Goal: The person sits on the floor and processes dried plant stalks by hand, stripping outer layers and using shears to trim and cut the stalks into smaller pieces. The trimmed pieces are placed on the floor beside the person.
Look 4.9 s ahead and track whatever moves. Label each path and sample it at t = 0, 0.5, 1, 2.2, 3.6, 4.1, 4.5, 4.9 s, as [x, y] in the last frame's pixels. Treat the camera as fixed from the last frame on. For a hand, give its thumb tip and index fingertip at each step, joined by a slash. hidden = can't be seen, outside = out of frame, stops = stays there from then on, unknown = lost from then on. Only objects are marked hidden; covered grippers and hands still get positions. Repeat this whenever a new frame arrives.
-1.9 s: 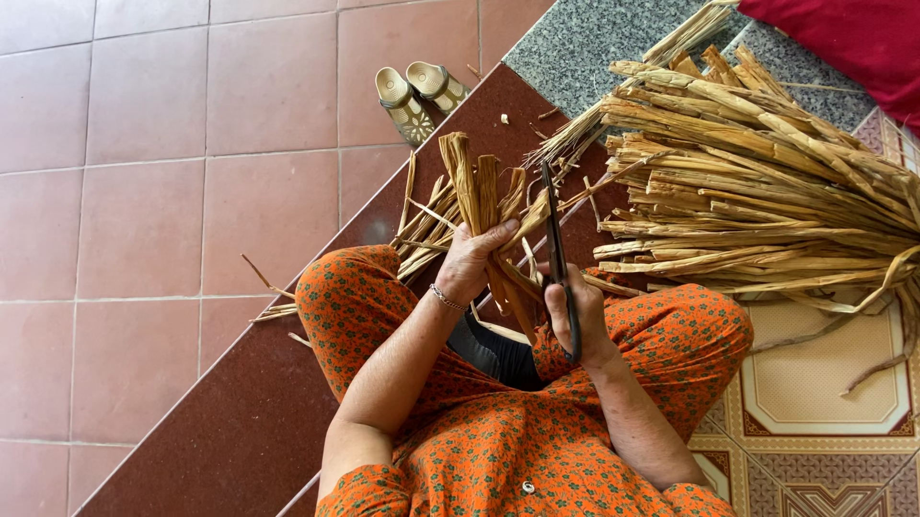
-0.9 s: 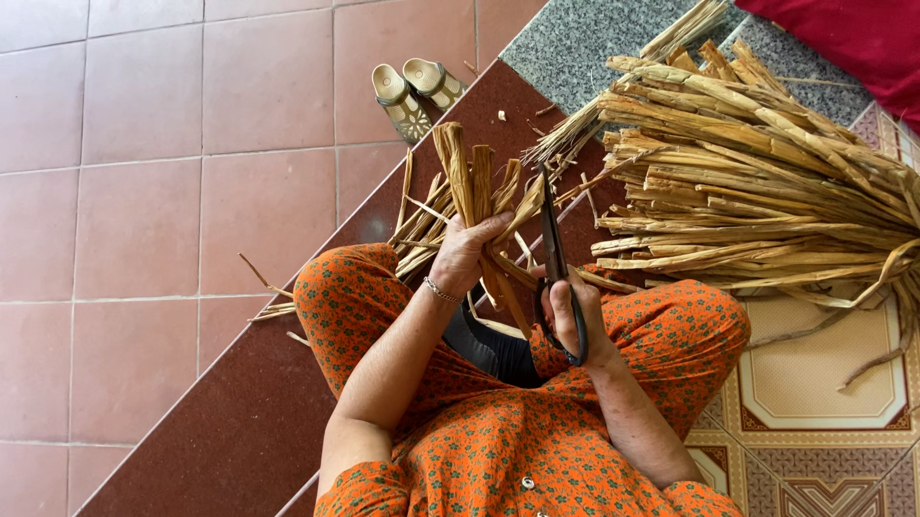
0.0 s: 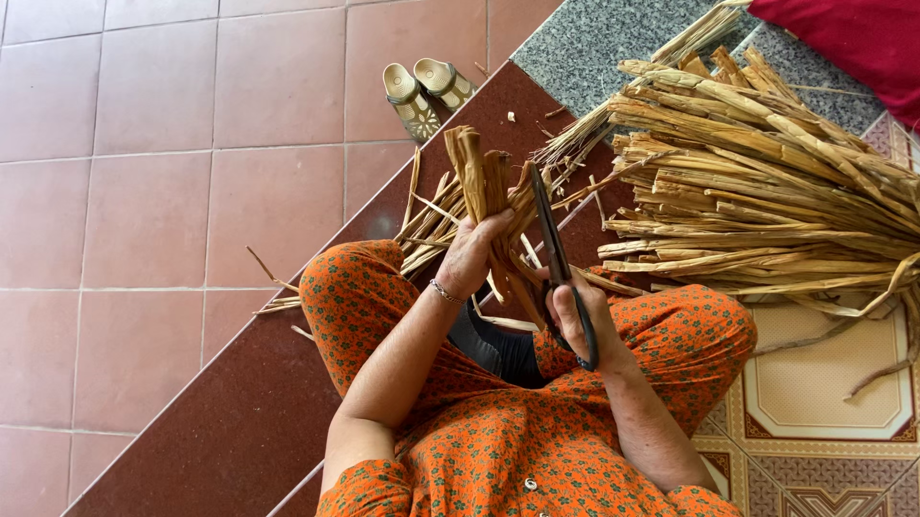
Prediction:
large black-handled shears: [558, 269] [556, 265] [557, 262] [570, 259] [573, 259] [577, 254] [625, 209] [603, 203]
handful of long dried stalks: [489, 204] [488, 200] [503, 208] [502, 206] [516, 204] [500, 214] [510, 220] [508, 218]
left hand: [506, 219]/[513, 215] [508, 210]/[511, 195] [521, 222]/[525, 211] [521, 222]/[520, 210] [545, 237]/[525, 189] [529, 236]/[529, 217] [536, 250]/[539, 227] [539, 241]/[540, 223]
right hand: [557, 292]/[541, 274] [565, 291]/[545, 264] [553, 286]/[545, 258] [565, 283]/[565, 248] [563, 277]/[560, 255] [580, 278]/[564, 245] [574, 233]/[588, 214] [560, 236]/[575, 205]

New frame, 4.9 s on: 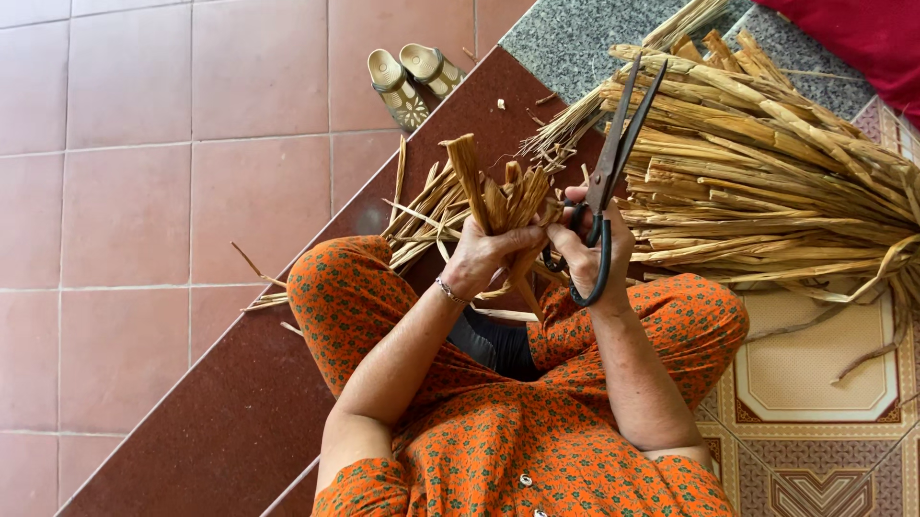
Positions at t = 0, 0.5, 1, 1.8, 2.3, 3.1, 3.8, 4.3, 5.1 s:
large black-handled shears: [599, 194] [605, 184] [633, 166] [552, 248] [550, 253] [619, 181] [677, 161] [591, 212] [578, 243]
handful of long dried stalks: [503, 211] [500, 207] [511, 210] [474, 188] [481, 190] [557, 203] [548, 193] [519, 167] [513, 168]
left hand: [534, 234]/[536, 215] [528, 226]/[529, 207] [540, 237]/[542, 217] [509, 204]/[506, 186] [514, 207]/[513, 191] [563, 248]/[538, 183] [562, 194]/[562, 183] [544, 172]/[544, 165] [547, 172]/[547, 165]
right hand: [556, 228]/[571, 196] [554, 221]/[575, 185] [568, 205]/[593, 179] [550, 275]/[543, 243] [548, 273]/[539, 258] [561, 205]/[589, 180] [605, 200]/[626, 158] [593, 231]/[584, 191] [578, 257]/[570, 230]

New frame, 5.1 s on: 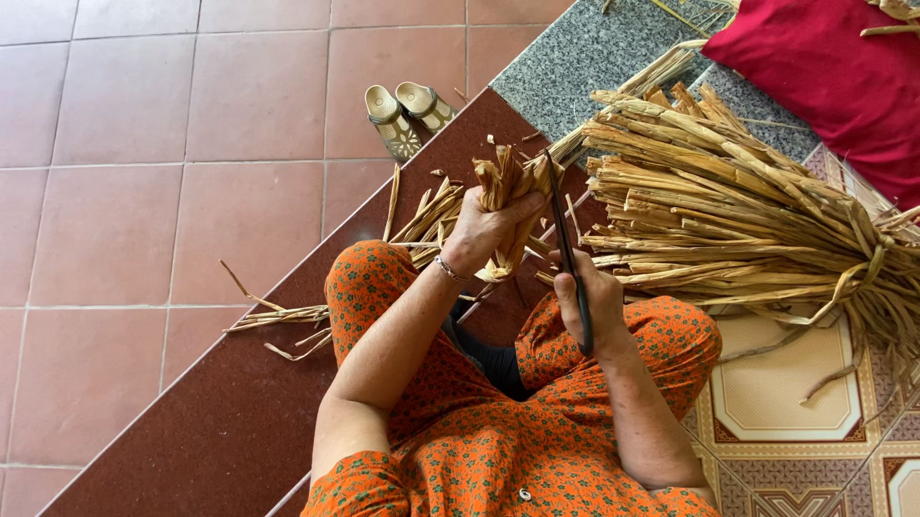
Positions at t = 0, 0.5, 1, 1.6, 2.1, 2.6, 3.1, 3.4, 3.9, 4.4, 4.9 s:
large black-handled shears: [566, 254] [654, 205] [714, 221] [687, 230] [687, 230] [687, 230] [687, 230] [720, 206] [715, 212] [575, 230] [524, 221]
handful of long dried stalks: [506, 194] [489, 123] [481, 117] [517, 114] [413, 140] [491, 175] [472, 130] [450, 122] [444, 126] [450, 124] [465, 124]
left hand: [536, 199]/[537, 193] [515, 114]/[520, 107] outside/[507, 22] outside [289, 76]/[287, 78] [492, 201]/[465, 98] [473, 165]/[474, 163] [450, 137]/[468, 169] [464, 153]/[463, 147] [474, 155]/[467, 156] [484, 164]/[477, 163]
right hand: [563, 276]/[555, 255] [627, 219]/[641, 213] [684, 251]/[729, 224] [494, 197]/[491, 173] [536, 198]/[526, 170] [511, 171]/[505, 167] [642, 32]/outside [698, 218]/[725, 208] [689, 246]/[721, 241] [580, 261]/[551, 239] [521, 245]/[509, 231]

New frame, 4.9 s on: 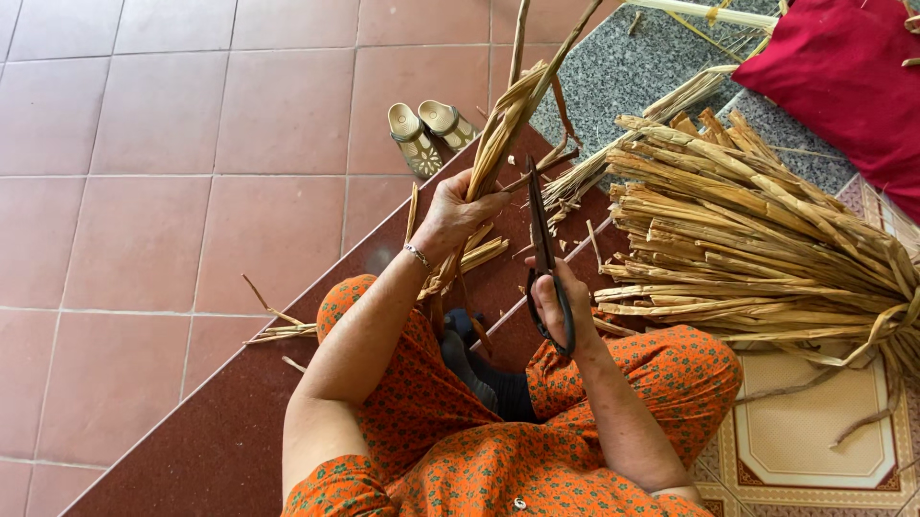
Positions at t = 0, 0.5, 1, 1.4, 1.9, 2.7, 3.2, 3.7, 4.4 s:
large black-handled shears: [545, 261] [662, 207] [688, 191] [685, 183] [603, 263] [587, 242] [577, 279] [571, 255] [650, 237]
handful of long dried stalks: [489, 158] [520, 177] [532, 192] [517, 214] [455, 154] [452, 164] [433, 143] [430, 167] [418, 198]
left hand: [506, 198]/[499, 196] [509, 222]/[507, 210] [505, 228]/[497, 219] [488, 239]/[487, 228] [449, 201]/[447, 197] [439, 218]/[444, 207] [431, 195]/[434, 189] [427, 198]/[431, 190] [378, 224]/[381, 206]
right hand: [541, 280]/[529, 263] [638, 233]/[629, 201] [674, 216]/[639, 192] [670, 208]/[637, 201] [619, 280]/[569, 264] [587, 257]/[556, 247] [599, 293]/[544, 285] [591, 253]/[545, 260] [649, 263]/[611, 231]

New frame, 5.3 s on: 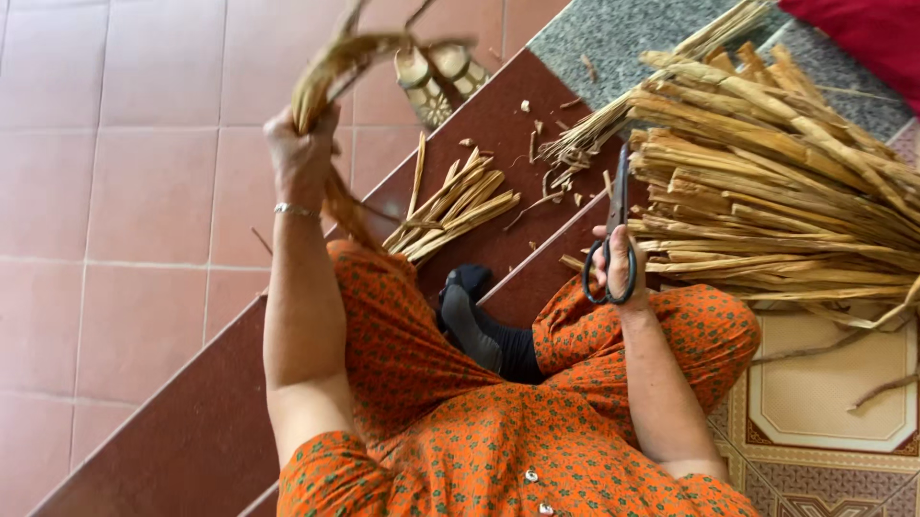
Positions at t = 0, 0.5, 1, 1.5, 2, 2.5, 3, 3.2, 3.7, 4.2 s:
large black-handled shears: [615, 230] [614, 228] [598, 219] [571, 256] [568, 250] [723, 221] [883, 291] [852, 271] [758, 239] [760, 245]
handful of long dried stalks: [319, 86] [356, 196] [385, 253] [398, 277] [397, 275] [437, 198] [426, 193] stops
small bunch of trimmed stalks: [453, 208] [453, 208] [453, 208] [454, 232] [449, 216] [455, 194] [431, 194] stops
single thick dried stalk: hidden hidden hidden hidden hidden hidden [846, 144] [824, 134] [810, 108] [657, 173]
left hand: [335, 101]/[333, 104] [289, 201]/[316, 186] [393, 257]/[416, 263] [452, 256]/[420, 207] [434, 233]/[421, 201] [443, 198]/[430, 185] [662, 152]/[661, 146] [753, 130]/[784, 103] [767, 85]/[764, 73] [630, 168]/[638, 163]
right hand: [623, 227]/[596, 232] [620, 230]/[597, 234] [600, 227]/[585, 228] [557, 267]/[567, 254] [553, 262]/[566, 246] [696, 228]/[702, 216] [849, 273]/[858, 278] [793, 255]/[833, 262] [728, 263]/[780, 243] [694, 202]/[710, 170]

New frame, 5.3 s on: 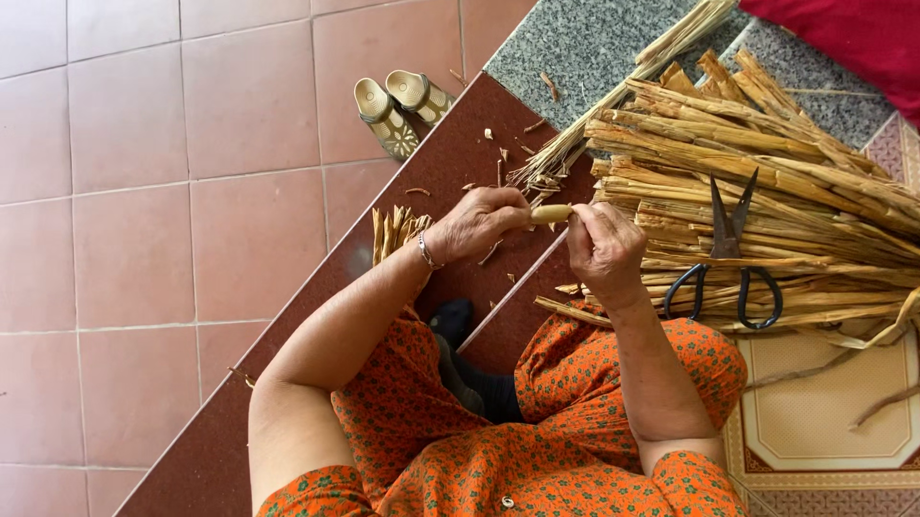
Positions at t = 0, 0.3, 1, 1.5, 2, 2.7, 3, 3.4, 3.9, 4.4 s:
single thick dried stalk: [552, 214] [561, 224] [557, 231] [573, 197] [556, 197] [553, 200] [565, 214] [570, 228] [568, 233] [592, 200]
left hand: [527, 216]/[525, 222] [543, 245]/[552, 216] [562, 243]/[555, 225] [519, 218]/[518, 195] [512, 202]/[522, 179] [529, 205]/[522, 191] [539, 224]/[536, 214] [555, 246]/[568, 196] [564, 245]/[567, 220] [536, 219]/[530, 187]
right hand: [576, 212]/[575, 207] [581, 210]/[577, 206] [572, 217]/[567, 214] [663, 193]/[659, 183] [581, 215]/[579, 190] [571, 214]/[571, 207] [584, 202]/[587, 200] [584, 208]/[584, 206] [577, 217]/[576, 209] [615, 192]/[609, 190]

